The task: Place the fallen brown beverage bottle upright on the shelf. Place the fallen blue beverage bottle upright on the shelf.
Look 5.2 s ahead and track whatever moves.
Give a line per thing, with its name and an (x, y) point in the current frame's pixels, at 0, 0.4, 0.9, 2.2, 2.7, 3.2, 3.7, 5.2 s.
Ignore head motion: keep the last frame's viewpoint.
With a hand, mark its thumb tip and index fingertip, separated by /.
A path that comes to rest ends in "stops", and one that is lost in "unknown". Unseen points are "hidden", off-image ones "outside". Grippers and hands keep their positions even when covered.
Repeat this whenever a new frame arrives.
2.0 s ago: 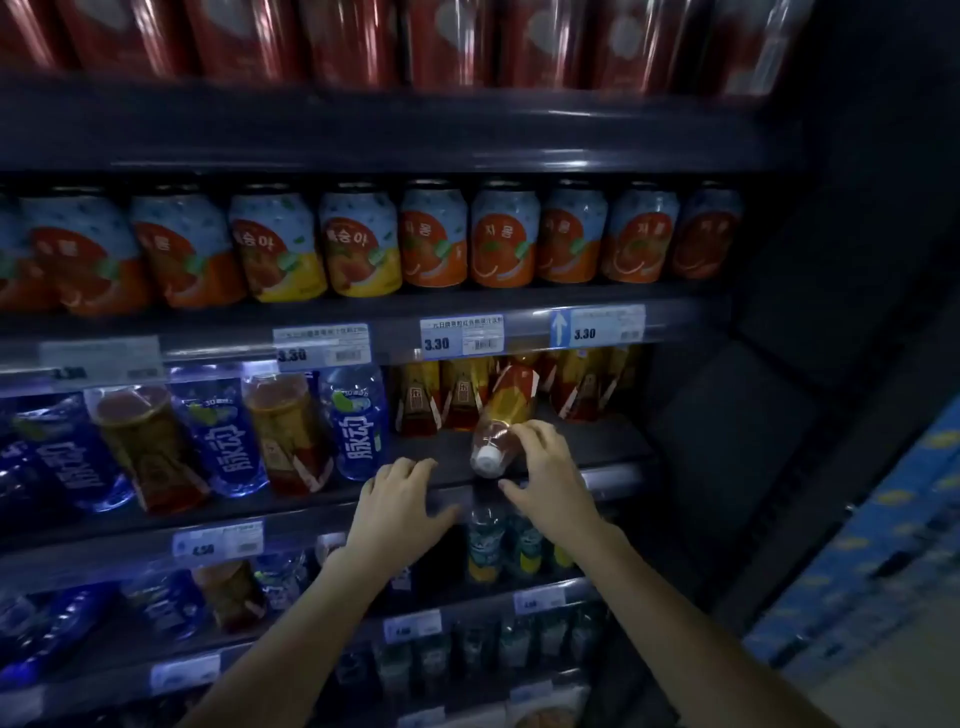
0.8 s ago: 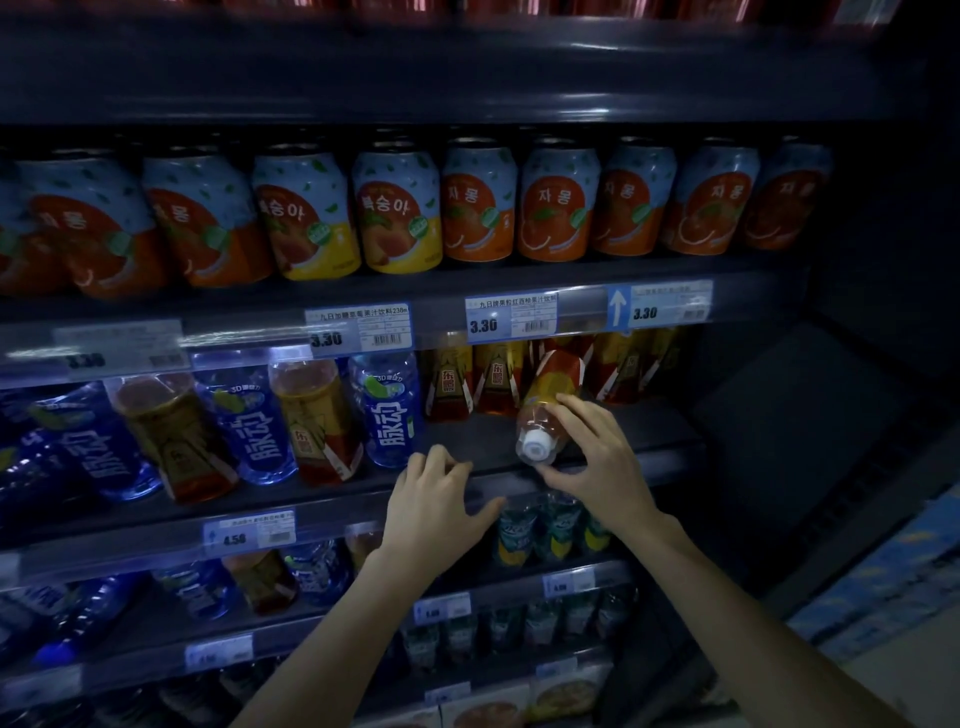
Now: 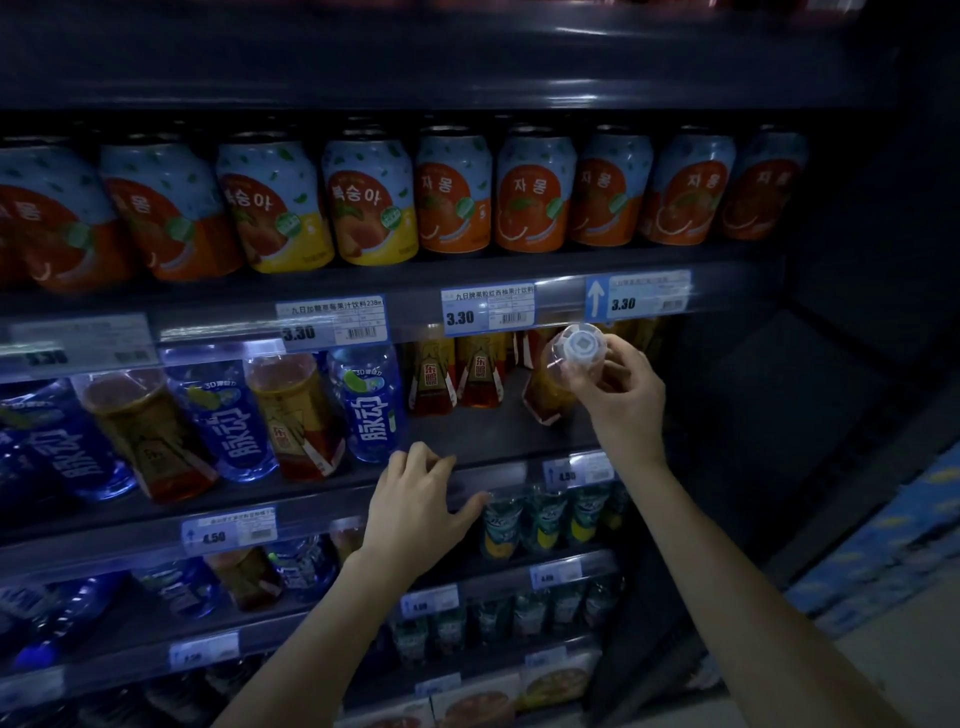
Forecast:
brown beverage bottle: (562, 372) (559, 367) (558, 366) (546, 353) (539, 355) (539, 355) hidden hidden
blue beverage bottle with yellow fruit label: (18, 477) (18, 477) (18, 477) (18, 477) (18, 477) (18, 477) (18, 477) outside
left hand: (483, 491)/(447, 453) (483, 493)/(447, 453) (482, 492)/(447, 452) (475, 485)/(442, 439) (356, 486)/(325, 446) (93, 538)/(66, 498) outside outside
right hand: (565, 366)/(585, 341) (555, 346)/(591, 320) (546, 395)/(587, 370) (515, 379)/(557, 363) (393, 408)/(437, 373) (137, 515)/(189, 465) (23, 585)/(101, 522) (58, 574)/(114, 515)

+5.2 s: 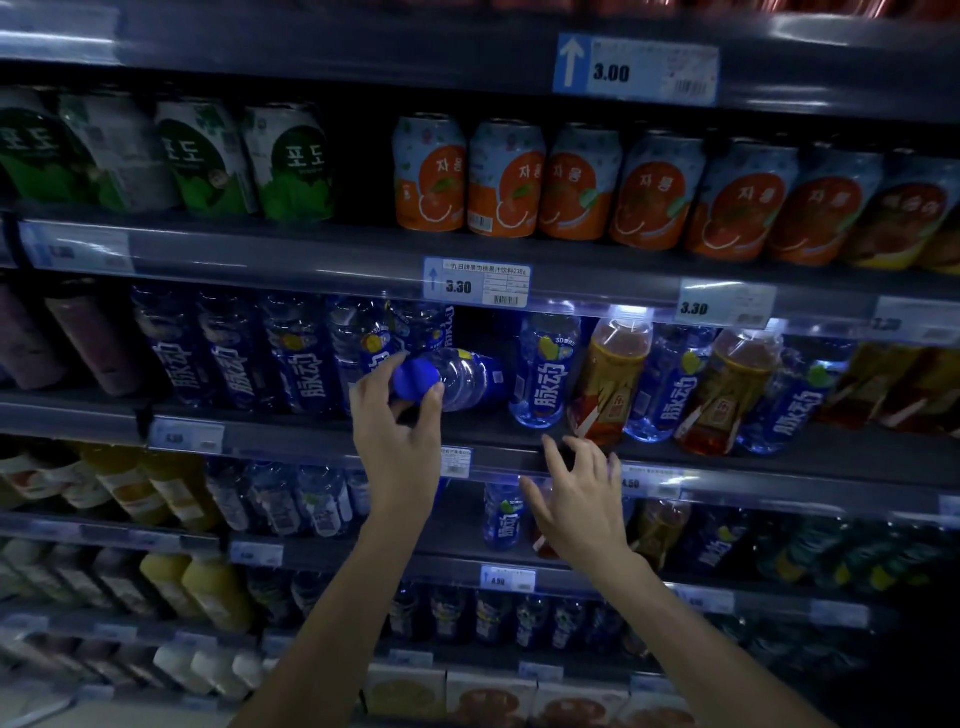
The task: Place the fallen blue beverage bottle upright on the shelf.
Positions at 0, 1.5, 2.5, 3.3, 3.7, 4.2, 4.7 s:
blue beverage bottle with yellow fruit label: (453, 380) (472, 362) (481, 362) stops
left hand: (436, 384)/(407, 355) (493, 370)/(442, 332) (494, 398)/(451, 384) (483, 430)/(439, 400) (447, 510)/(412, 481) (428, 553)/(389, 537) (419, 543)/(390, 534)
right hand: (527, 479)/(551, 443) (525, 478)/(550, 440) (526, 477)/(550, 442) (518, 485)/(546, 441) (473, 564)/(498, 521) (462, 581)/(486, 549) (458, 577)/(488, 546)

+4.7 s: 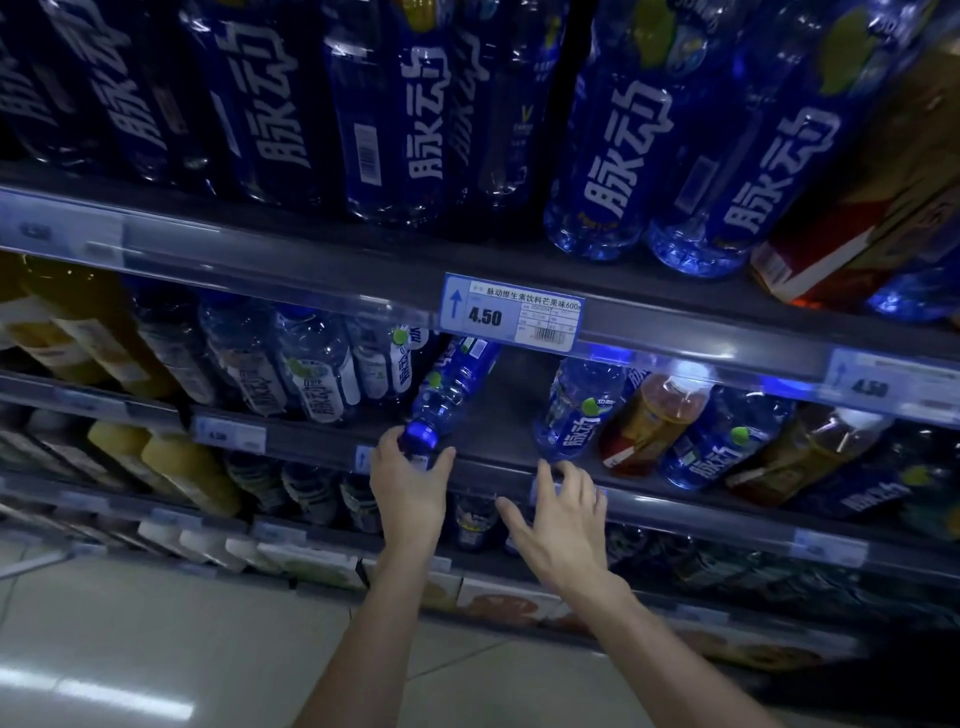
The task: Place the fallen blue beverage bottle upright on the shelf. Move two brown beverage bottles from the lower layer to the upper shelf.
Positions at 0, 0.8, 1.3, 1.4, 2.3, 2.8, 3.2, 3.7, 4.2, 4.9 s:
blue beverage bottle with lime label: (450, 387) (447, 414) (441, 414) (443, 410) (468, 379) (480, 377) (505, 372) (500, 398) stops
left hand: (452, 444)/(411, 428) (438, 455)/(406, 437) (450, 407)/(415, 379) (455, 401)/(420, 375) (498, 386)/(441, 349) (497, 409)/(457, 379) (522, 407)/(473, 367) (544, 451)/(499, 420) (676, 462)/(628, 415) (681, 437)/(621, 403)
right hand: (504, 492)/(543, 456) (514, 495)/(542, 459) (515, 494)/(542, 466) (516, 495)/(543, 466) (518, 498)/(544, 460) (518, 499)/(543, 462) (520, 497)/(544, 457) (574, 498)/(602, 463) (747, 487)/(790, 471) (755, 452)/(816, 459)

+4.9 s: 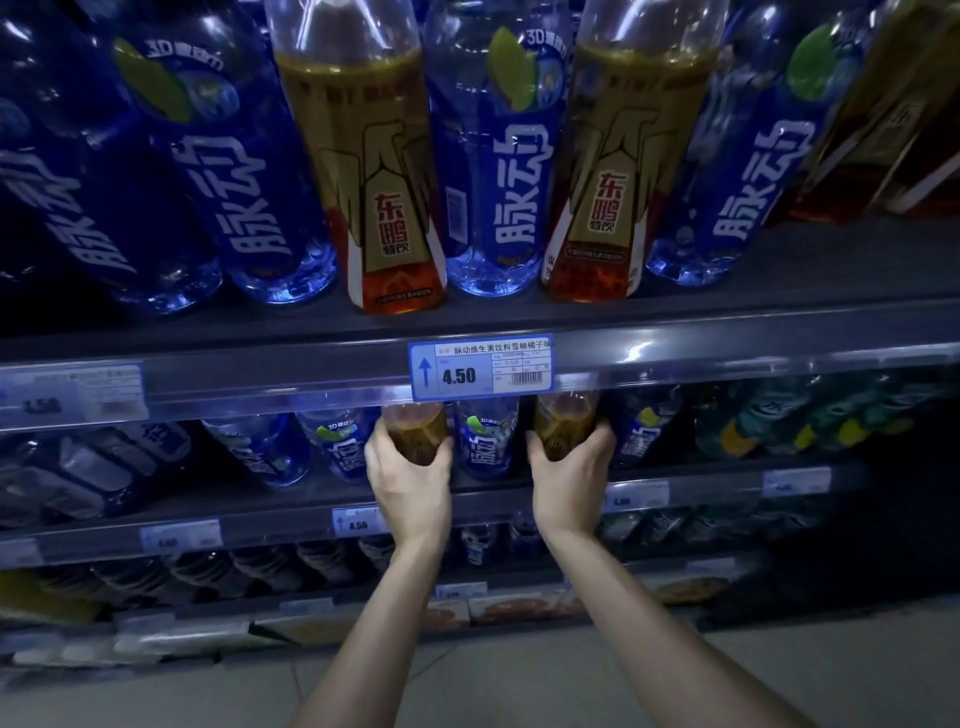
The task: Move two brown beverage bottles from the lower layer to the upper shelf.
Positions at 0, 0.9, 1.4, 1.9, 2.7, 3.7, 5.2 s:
brown beverage bottle: (415, 428) (398, 483) (454, 464) (923, 228) outside outside outside
brown beverage bottle: (566, 422) (540, 491) (682, 436) outside outside outside outside
left hand: (449, 434)/(388, 415) (440, 521)/(373, 475) (529, 523)/(442, 460) outside/(840, 226) outside outside (509, 233)/(382, 180)
right hand: (529, 428)/(590, 418) (502, 522)/(569, 472) (603, 503)/(704, 419) outside outside outside (635, 267)/(712, 201)

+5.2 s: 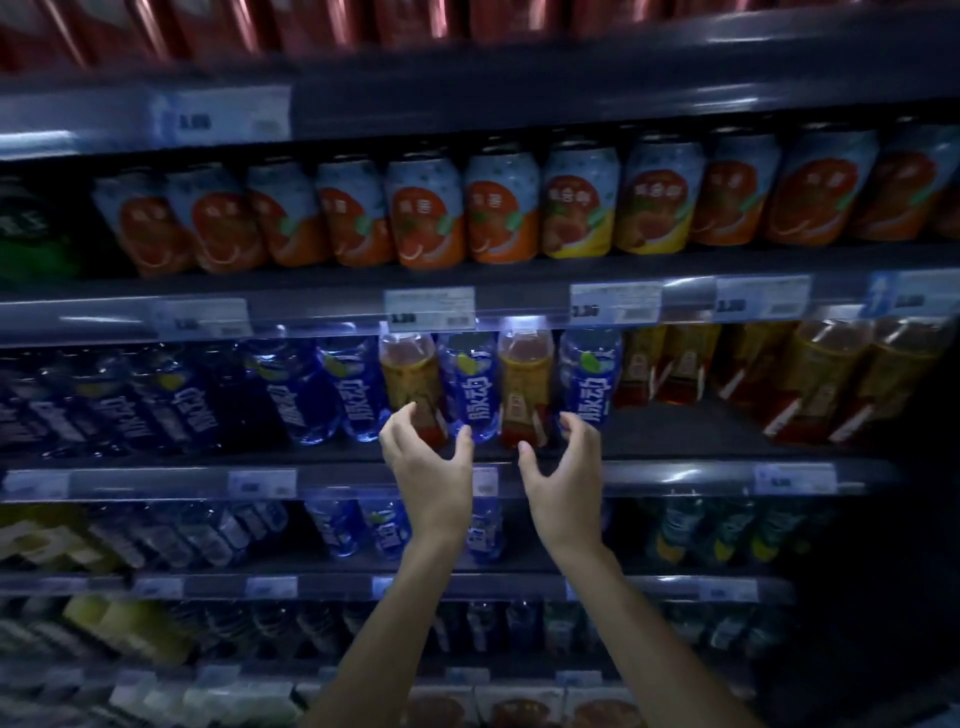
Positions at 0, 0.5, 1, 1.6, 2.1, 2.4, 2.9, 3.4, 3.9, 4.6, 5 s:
brown beverage bottle: (413, 384) (414, 377) (413, 380) (396, 405) (480, 417) (563, 414) (665, 391) (668, 376) (669, 376) (669, 384) (669, 384)
brown beverage bottle: (525, 383) (529, 377) (529, 379) (527, 397) (587, 407) (665, 402) (743, 390) (731, 374) (732, 376) (734, 385) (734, 385)
left hand: (466, 425)/(416, 403) (446, 402)/(390, 386) (441, 405)/(388, 388) (434, 428)/(384, 413) (510, 463)/(460, 420) (594, 468)/(538, 420) (696, 439)/(645, 398) (698, 398)/(646, 375) (704, 404)/(637, 373) (611, 432)/(562, 408) (428, 437)/(388, 421)
right hand: (522, 441)/(561, 411) (495, 411)/(556, 392) (501, 410)/(556, 394) (495, 432)/(545, 402) (553, 452)/(604, 418) (629, 451)/(679, 416) (705, 432)/(758, 397) (708, 406)/(750, 377) (708, 410)/(753, 381) (666, 427)/(702, 397) (498, 448)/(524, 416)

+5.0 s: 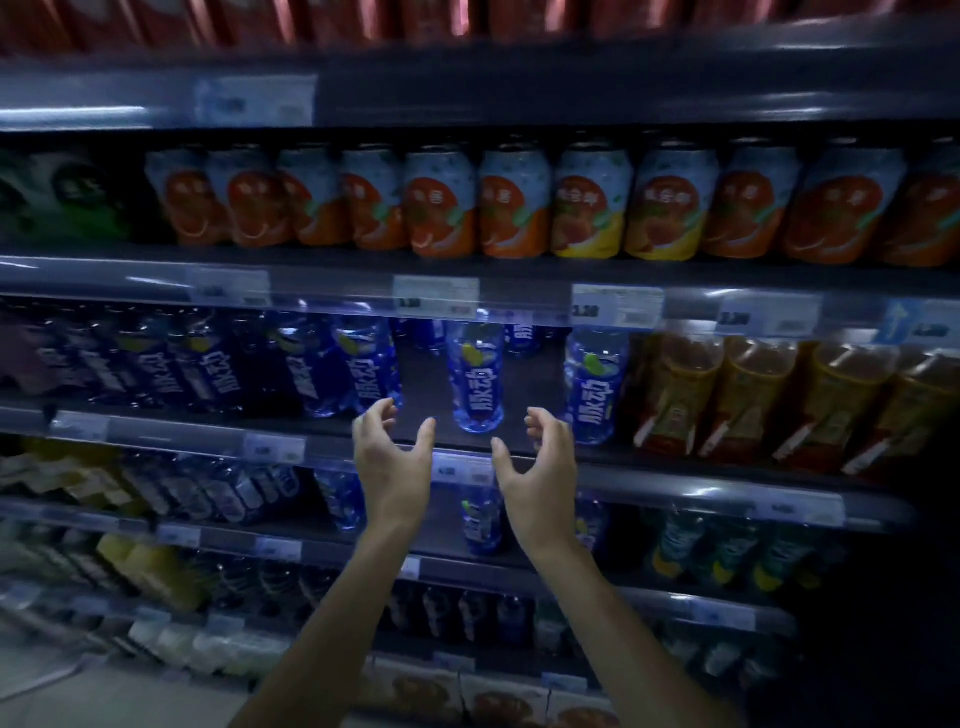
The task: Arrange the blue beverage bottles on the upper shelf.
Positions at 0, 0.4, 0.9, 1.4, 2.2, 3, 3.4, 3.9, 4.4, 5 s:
blue beverage bottle with yellow fruit label: (312, 365) (312, 365) (322, 364) (331, 366) (364, 369) stops
blue beverage bottle with yellow fruit label: (369, 363) (369, 363) (378, 365) (379, 366) (418, 372) stops
left hand: (429, 420)/(394, 401) (312, 389)/(277, 371) (326, 377)/(298, 361) (340, 377)/(309, 363) (376, 387)/(342, 363) (373, 387)/(340, 363) (375, 389)/(340, 364) (413, 422)/(379, 395) (513, 470)/(490, 437) (516, 475)/(496, 447)
right hand: (495, 438)/(524, 411) (364, 408)/(399, 380) (355, 381)/(407, 359) (357, 380)/(406, 360) (397, 389)/(450, 368) (454, 394)/(505, 375) (444, 399)/(495, 380) (534, 415)/(574, 404) (569, 396)/(631, 383) (570, 396)/(615, 387)

